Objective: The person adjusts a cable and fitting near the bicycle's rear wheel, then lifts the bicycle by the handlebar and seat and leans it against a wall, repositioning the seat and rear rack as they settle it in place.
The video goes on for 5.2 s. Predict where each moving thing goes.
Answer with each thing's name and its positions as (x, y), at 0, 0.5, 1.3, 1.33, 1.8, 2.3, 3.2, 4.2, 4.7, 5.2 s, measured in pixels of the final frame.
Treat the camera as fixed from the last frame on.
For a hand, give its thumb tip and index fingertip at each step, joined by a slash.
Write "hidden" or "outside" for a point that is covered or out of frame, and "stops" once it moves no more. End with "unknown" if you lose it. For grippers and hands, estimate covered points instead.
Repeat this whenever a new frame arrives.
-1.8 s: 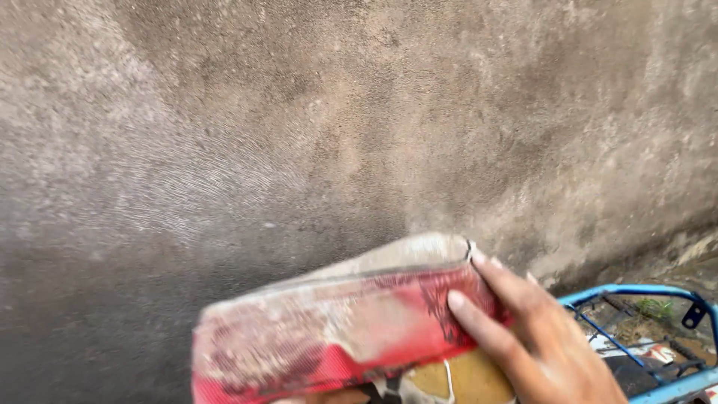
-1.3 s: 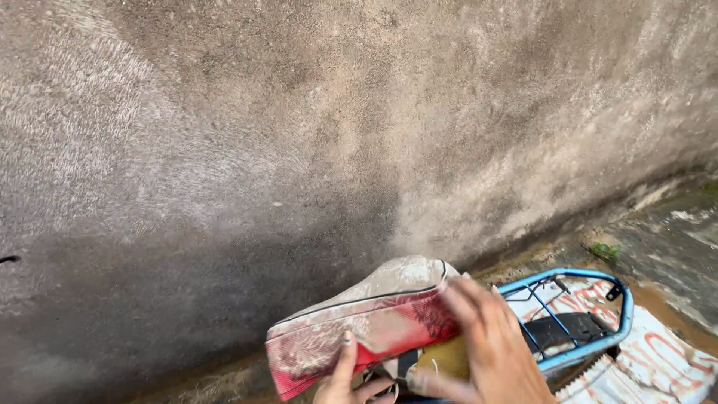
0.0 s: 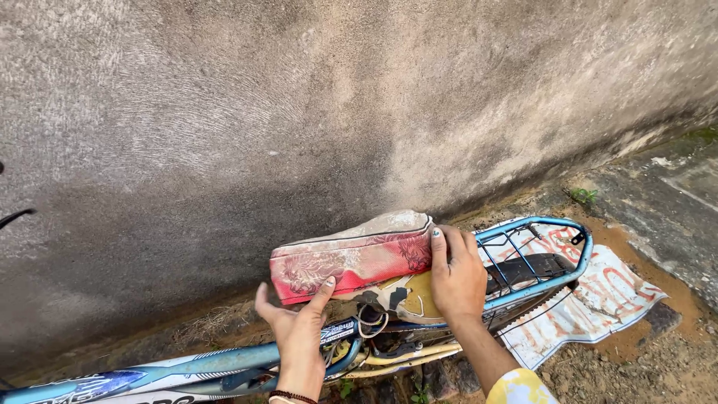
red and grey seat cover: (357, 256) (372, 250) (365, 245) (364, 246) (370, 246) (372, 250) (378, 250) (381, 246) (386, 251) (388, 253)
left hand: (327, 284)/(280, 280) (284, 240)/(293, 264) (286, 250)/(295, 258) (286, 250)/(295, 259) (295, 254)/(294, 252) (327, 248)/(297, 250) (332, 252)/(295, 249) (340, 260)/(298, 247) (348, 270)/(302, 244) (347, 271)/(304, 238)
right hand: (438, 233)/(437, 230) (449, 234)/(453, 237) (442, 226)/(447, 228) (443, 226)/(448, 228) (446, 223)/(452, 225) (442, 227)/(448, 230) (453, 234)/(465, 233) (450, 274)/(457, 253) (457, 283)/(459, 266) (452, 309)/(453, 289)

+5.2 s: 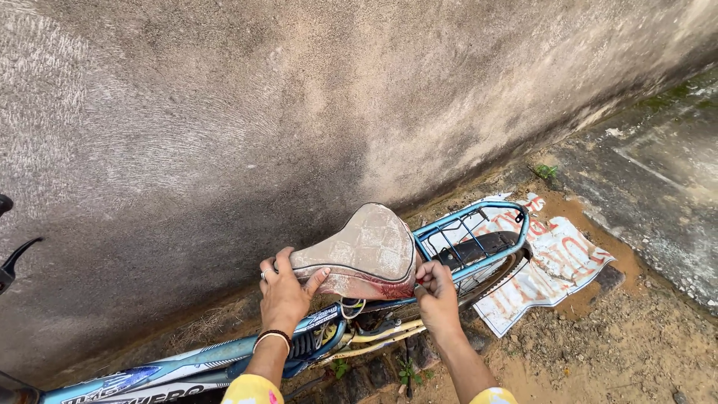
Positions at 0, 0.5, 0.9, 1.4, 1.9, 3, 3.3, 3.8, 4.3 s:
left hand: (328, 273)/(289, 249) (335, 277)/(291, 248) (332, 274)/(291, 247) (333, 275)/(292, 247) (333, 275)/(292, 248) (275, 285)/(286, 290) (282, 293)/(289, 293) (307, 263)/(292, 251) (341, 295)/(313, 251)
right hand: (418, 295)/(417, 279) (420, 298)/(424, 288) (417, 317)/(420, 302) (408, 305)/(405, 305) (401, 230)/(408, 214) (375, 249)/(385, 223) (375, 249)/(385, 223) (378, 249)/(385, 222) (380, 249)/(397, 218)

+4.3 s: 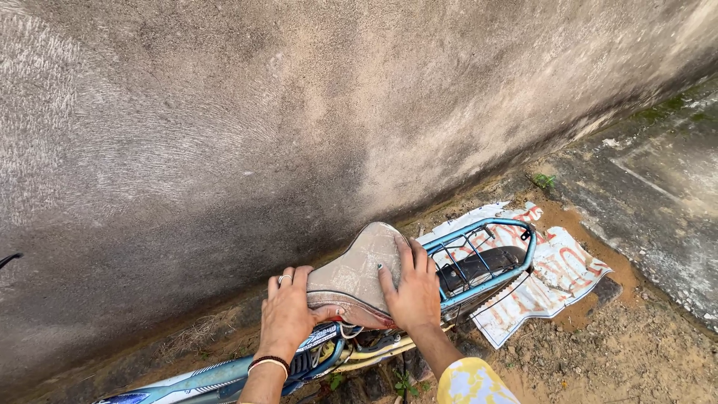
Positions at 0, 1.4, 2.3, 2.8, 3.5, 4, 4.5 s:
blue bicycle: (314, 342) (256, 386) outside outside outside outside outside
left hand: (340, 318)/(310, 269) outside outside outside outside outside outside
right hand: (382, 269)/(401, 236) (362, 282)/(362, 247) (216, 374)/(234, 314) outside outside outside outside

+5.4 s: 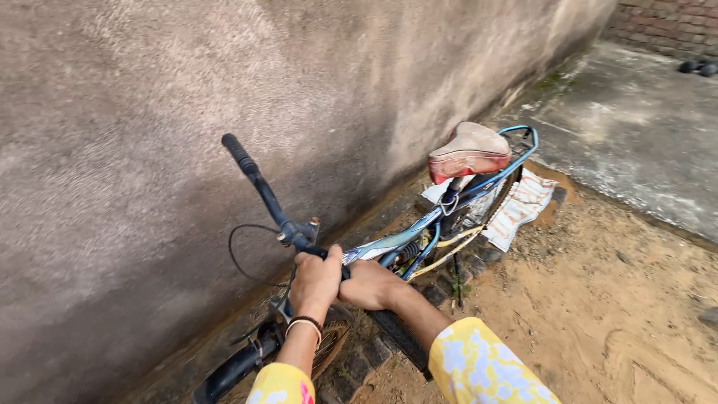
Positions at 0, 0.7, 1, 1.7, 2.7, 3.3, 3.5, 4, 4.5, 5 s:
blue bicycle: (406, 237) (406, 241) (410, 243) (413, 240) (387, 234) (385, 218) (382, 224) (389, 232) (382, 225) (382, 225)
left hand: (334, 247)/(306, 263) (326, 243)/(302, 259) (328, 242)/(303, 261) (343, 249)/(306, 256) (267, 193)/(247, 204) (251, 155)/(255, 171) (259, 156)/(260, 169) (258, 147)/(260, 165) (245, 146)/(247, 166) (271, 164)/(267, 176)
right hand: (338, 294)/(352, 292) (348, 312)/(366, 314) (353, 313)/(371, 316) (352, 313)/(363, 296) unknown

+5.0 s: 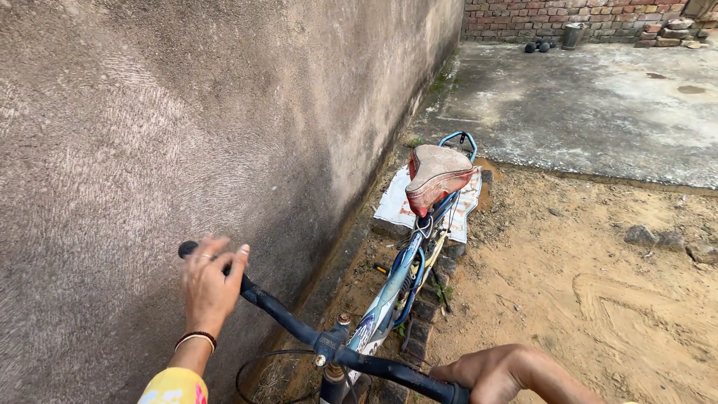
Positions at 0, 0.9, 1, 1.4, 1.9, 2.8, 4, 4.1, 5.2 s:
blue bicycle: (397, 276) (395, 282) (395, 282) (396, 279) (393, 274) (395, 275) (427, 276) (430, 273) (445, 275)
left hand: (243, 251)/(240, 264) (249, 264)/(203, 246) (245, 268)/(198, 246) (241, 266)/(190, 250) (238, 257)/(230, 267) (228, 259)/(183, 273) (318, 312)/(276, 313) (322, 312)/(279, 314) (410, 334)/(329, 312)
right hand: outside/(430, 389) outside/(445, 400) outside/(445, 401) outside/(424, 374) outside/(401, 375) (423, 403)/(401, 375) (423, 395)/(398, 370) (422, 393)/(398, 370) (420, 379)/(414, 331)

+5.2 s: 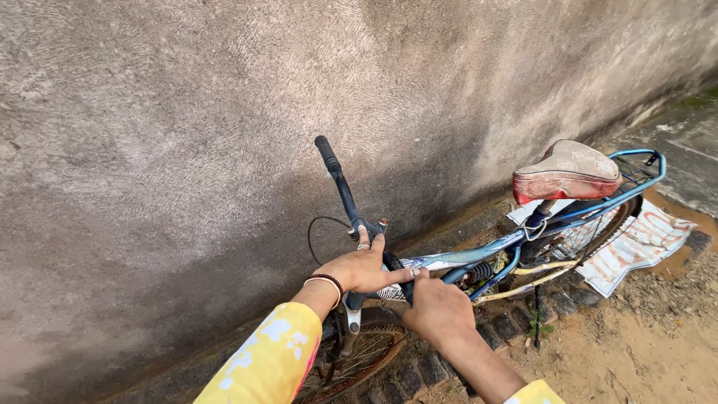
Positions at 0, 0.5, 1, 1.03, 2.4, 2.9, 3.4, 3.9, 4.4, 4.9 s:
blue bicycle: (477, 255) (463, 258) (460, 260) (459, 261) (437, 258) (441, 256) (442, 258) (450, 256) stops
right hand: (404, 311)/(426, 282) (402, 314)/(430, 291) (415, 334)/(437, 315) (415, 336)/(437, 316) (418, 315)/(434, 293) (415, 304)/(430, 289) (406, 302)/(424, 288) (400, 295)/(421, 278) (399, 294)/(422, 271) (400, 291)/(421, 270)

